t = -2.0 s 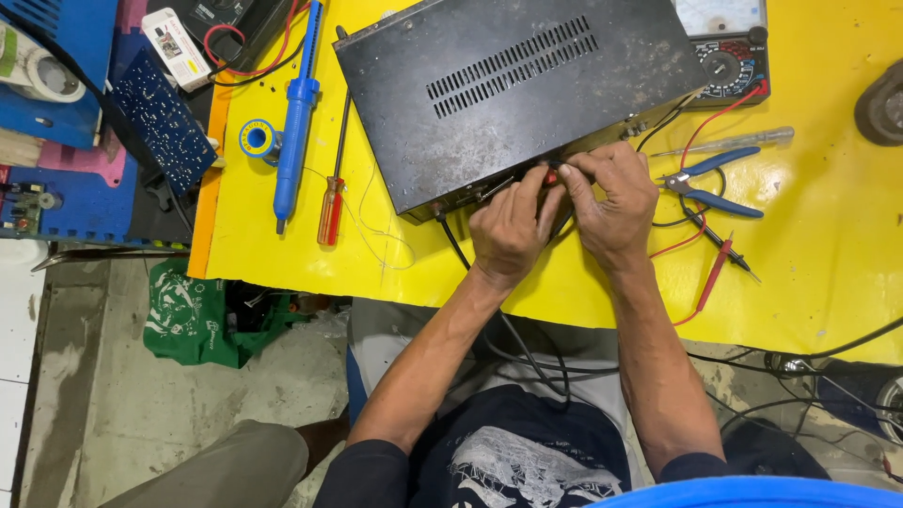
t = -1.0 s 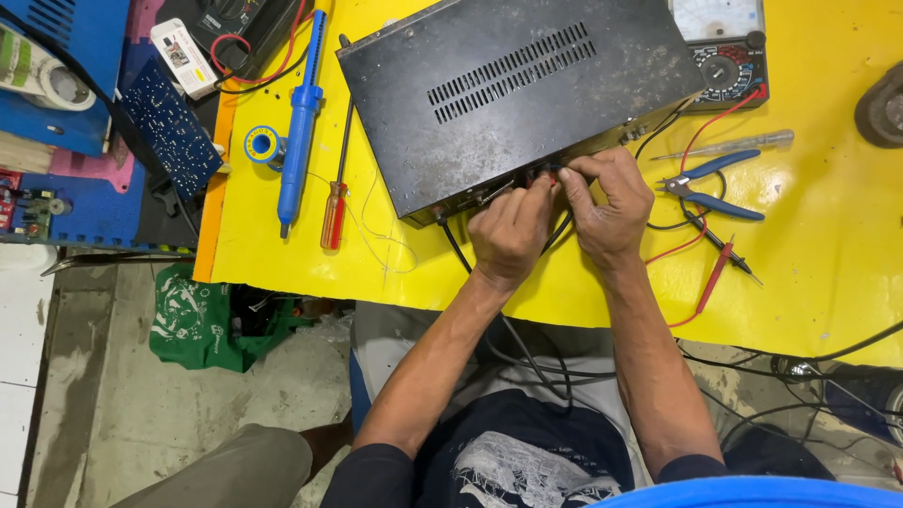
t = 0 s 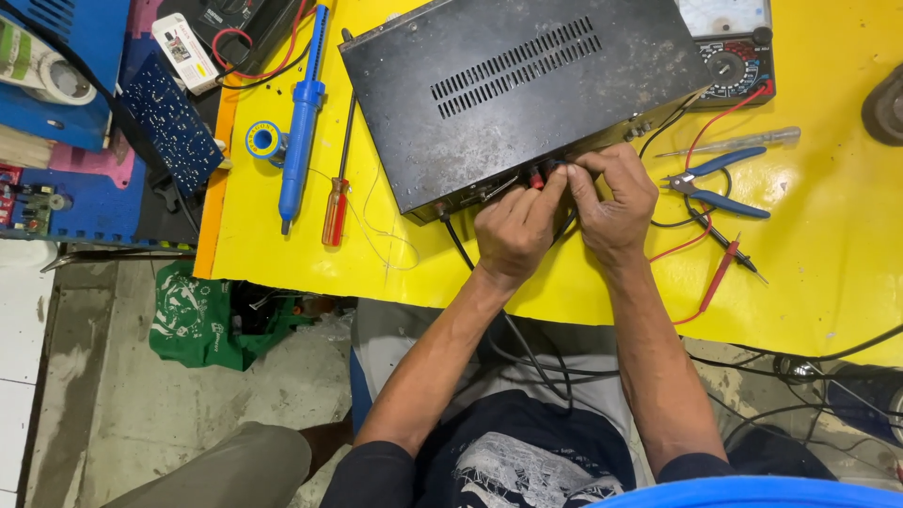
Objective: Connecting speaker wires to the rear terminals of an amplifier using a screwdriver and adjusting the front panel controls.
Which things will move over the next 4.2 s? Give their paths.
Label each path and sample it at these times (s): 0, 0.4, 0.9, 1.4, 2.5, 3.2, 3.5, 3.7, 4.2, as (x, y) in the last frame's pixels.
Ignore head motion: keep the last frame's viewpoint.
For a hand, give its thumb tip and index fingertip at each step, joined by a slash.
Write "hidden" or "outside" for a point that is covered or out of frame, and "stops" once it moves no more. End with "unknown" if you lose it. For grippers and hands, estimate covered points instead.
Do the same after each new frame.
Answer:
black speaker cable: (563, 229) (562, 230) (564, 231) (563, 229) (568, 232) (555, 248) (554, 248) (558, 241) (558, 241)
black power cord: (515, 330) (515, 330) (515, 330) (515, 330) (515, 330) (515, 330) (515, 330) (515, 330) (496, 341)
left hand: (559, 187)/(563, 175) (561, 184)/(558, 173) (560, 186)/(557, 179) (554, 184)/(557, 176) (566, 192)/(547, 183) (564, 175)/(564, 192) (563, 175)/(561, 192) (553, 215)/(555, 233) (483, 336)/(489, 323)
right hand: (570, 161)/(572, 159) (570, 161)/(572, 159) (569, 163)/(571, 158) (569, 162)/(576, 156) (572, 162)/(575, 159) (572, 163)/(575, 159) (574, 163)/(575, 159) (604, 174)/(599, 161) (507, 386)/(514, 354)

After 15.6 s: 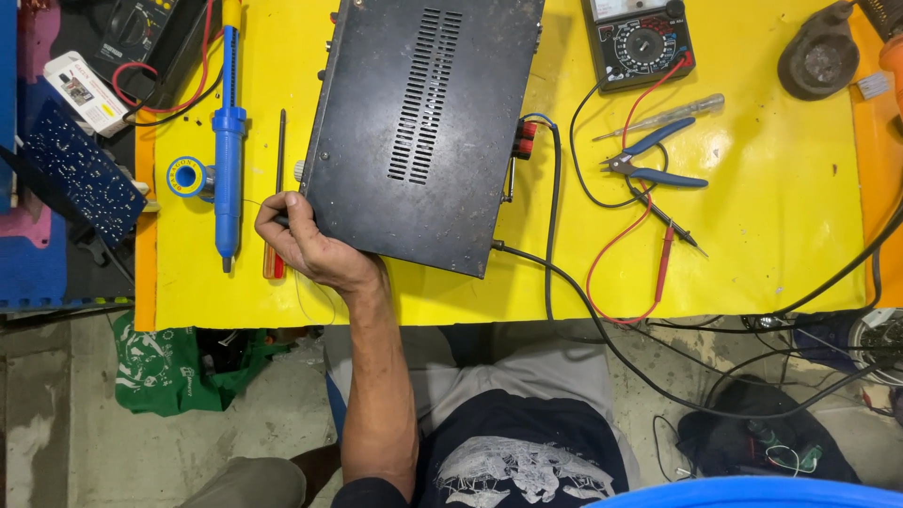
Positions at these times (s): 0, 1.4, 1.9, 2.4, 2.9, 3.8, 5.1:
black metal amplifier: (420, 120) (416, 124) (415, 125) (423, 122) (427, 125) (462, 128) (499, 119)
left hand: (291, 198)/(288, 196) (290, 207)/(288, 204) (287, 219)/(286, 211) (307, 233)/(303, 229) (318, 238)/(308, 232) (445, 306)/(414, 281) (592, 322)/(531, 267)

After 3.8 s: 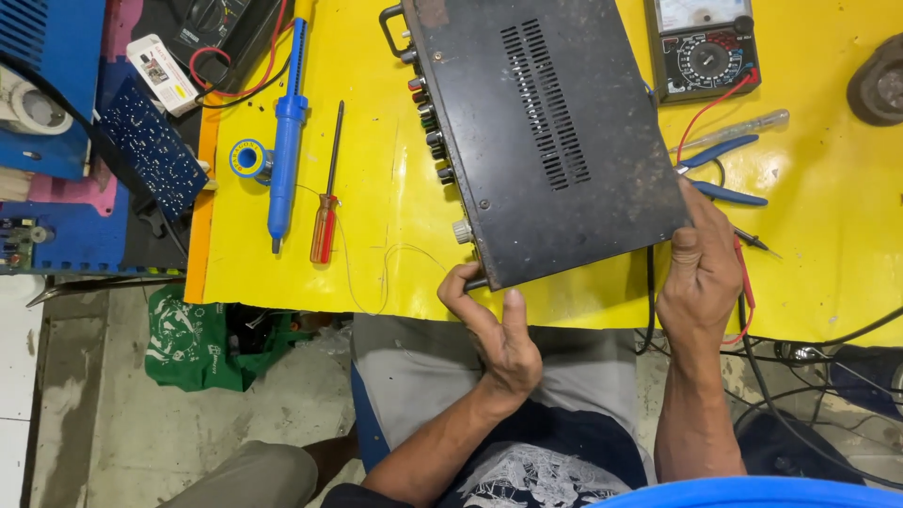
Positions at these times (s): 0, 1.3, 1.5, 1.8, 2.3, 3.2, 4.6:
black metal amplifier: (543, 120) (575, 116) stops
left hand: (510, 294)/(477, 269) (653, 326)/(602, 263) (622, 323)/(589, 264) (463, 217)/(463, 196) (444, 170)/(450, 166) (428, 135)/(421, 126) (444, 141)/(466, 178)
right hand: (686, 230)/(681, 186) (792, 115)/(763, 84) (773, 137)/(798, 102) (705, 187)/(764, 145) (703, 190)/(760, 144) stops

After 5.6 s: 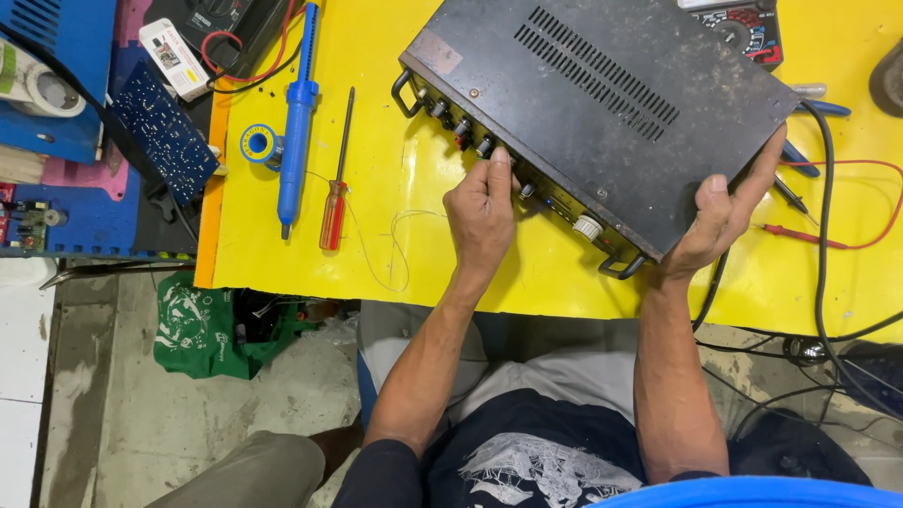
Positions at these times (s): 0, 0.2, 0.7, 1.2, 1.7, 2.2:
left hand: (507, 161)/(515, 191) (520, 182)/(517, 202) (596, 246)/(574, 226) (531, 201)/(520, 198) (521, 191)/(530, 215) (523, 193)/(523, 208)

